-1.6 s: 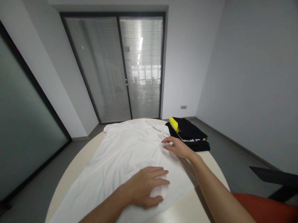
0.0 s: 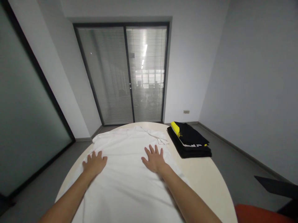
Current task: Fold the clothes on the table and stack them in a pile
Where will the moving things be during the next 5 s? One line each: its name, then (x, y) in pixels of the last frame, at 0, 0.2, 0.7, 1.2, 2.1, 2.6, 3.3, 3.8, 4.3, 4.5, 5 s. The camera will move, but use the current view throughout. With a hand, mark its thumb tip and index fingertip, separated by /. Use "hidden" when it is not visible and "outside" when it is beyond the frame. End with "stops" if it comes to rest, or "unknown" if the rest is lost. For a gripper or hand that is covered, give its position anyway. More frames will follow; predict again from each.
white T-shirt: (127, 170) (124, 171) (122, 166) (123, 161) (123, 165) (123, 172) (124, 165) stops
left hand: (104, 156)/(100, 153) (108, 152)/(103, 151) (128, 148)/(123, 143) (131, 149)/(129, 143) (136, 155)/(135, 145) (136, 159)/(135, 150) (136, 152)/(134, 143) (136, 150)/(134, 143) (137, 151)/(133, 144) (141, 151)/(138, 142) (144, 154)/(142, 145)
right hand: (142, 158)/(145, 148) (137, 160)/(142, 150) (141, 153)/(145, 149) (145, 139)/(146, 133) (141, 140)/(145, 134) (142, 146)/(146, 139) (133, 138)/(136, 133) (157, 139)/(158, 137) (166, 138)/(164, 134) (166, 136)/(165, 133) (155, 147)/(146, 142)

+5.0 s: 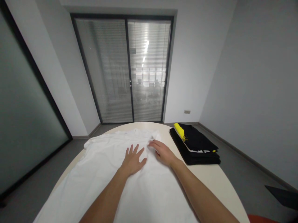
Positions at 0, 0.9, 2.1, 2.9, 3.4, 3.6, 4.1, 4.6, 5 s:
white T-shirt: (123, 173) (124, 173) (124, 172) (124, 167) (125, 165) (124, 166) (124, 167) (124, 169) (124, 170)
left hand: (145, 159)/(144, 148) (144, 155)/(146, 147) (146, 149)/(142, 142) (141, 136)/(139, 134) (142, 137)/(141, 134) (142, 139)/(142, 135) (140, 138)/(140, 138) (141, 141)/(137, 135) (140, 146)/(140, 142)
right hand: (158, 152)/(148, 145) (161, 147)/(160, 143) (161, 151)/(158, 145) (162, 142)/(160, 142) (161, 145)/(161, 140) (161, 145)/(160, 140) (161, 144)/(161, 140) (160, 146)/(159, 143) (157, 158)/(156, 156)

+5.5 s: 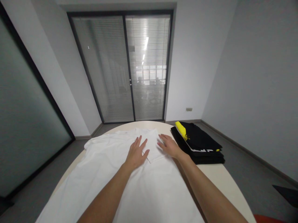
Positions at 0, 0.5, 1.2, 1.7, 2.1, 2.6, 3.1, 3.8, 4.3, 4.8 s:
white T-shirt: (125, 172) (124, 171) (126, 170) (130, 170) (129, 174) (119, 179) (118, 181) (119, 177) (119, 168) (121, 164)
left hand: (147, 150)/(146, 140) (151, 156)/(146, 144) unknown
right hand: (158, 144)/(157, 138) (163, 146)/(167, 148) (166, 147)/(169, 148) (171, 149)/(173, 148) (158, 144)/(160, 137) (136, 166)/(136, 157) (139, 192)/(144, 187) (142, 169)/(142, 158) (152, 136)/(152, 138) (147, 129)/(148, 131)

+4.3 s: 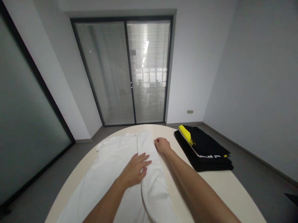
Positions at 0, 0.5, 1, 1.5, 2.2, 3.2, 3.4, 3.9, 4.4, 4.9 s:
white T-shirt: (122, 176) (124, 171) (124, 175) (126, 179) (139, 170) (142, 194) (140, 200) (139, 192) (139, 193) (139, 195)
left hand: (144, 169)/(152, 162) (147, 171)/(152, 163) (142, 166)/(145, 155) (147, 161)/(146, 151) (157, 147)/(154, 142) (153, 182)/(152, 165) (157, 189)/(163, 172) outside outside outside
right hand: (156, 141)/(156, 143) (150, 133)/(151, 135) (153, 138)/(154, 135) (149, 158)/(149, 149) (159, 146)/(157, 140) (188, 205)/(185, 198) outside/(174, 222) (175, 175)/(173, 172) (178, 169)/(177, 169) (176, 170)/(182, 175)

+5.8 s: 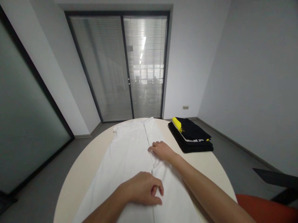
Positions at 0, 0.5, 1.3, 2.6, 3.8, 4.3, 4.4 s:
white T-shirt: (135, 167) (135, 166) (140, 165) (139, 166) (136, 153) stops
left hand: (160, 206)/(162, 197) (172, 222)/(178, 200) (168, 203)/(175, 184) (168, 199)/(167, 169) (156, 175)/(159, 160) (156, 174)/(158, 160) (158, 178)/(158, 160)
right hand: (152, 151)/(149, 151) (151, 152)/(148, 144) (152, 146)/(154, 145) (147, 140)/(149, 136) (146, 125)/(148, 124) stops

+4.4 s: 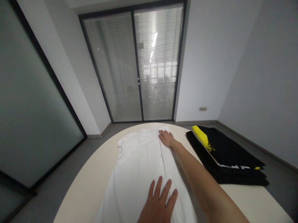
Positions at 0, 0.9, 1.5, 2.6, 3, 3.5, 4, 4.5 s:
white T-shirt: (146, 173) (149, 192) (158, 191) (154, 184) stops
left hand: outside/(176, 191) outside (163, 180)/(162, 169) (119, 154)/(115, 144) (121, 156)/(121, 153) (122, 149)/(122, 148) (116, 150)/(110, 146) (115, 150)/(113, 145)
right hand: (160, 136)/(160, 132) (168, 152)/(169, 146) (174, 151)/(177, 146) stops

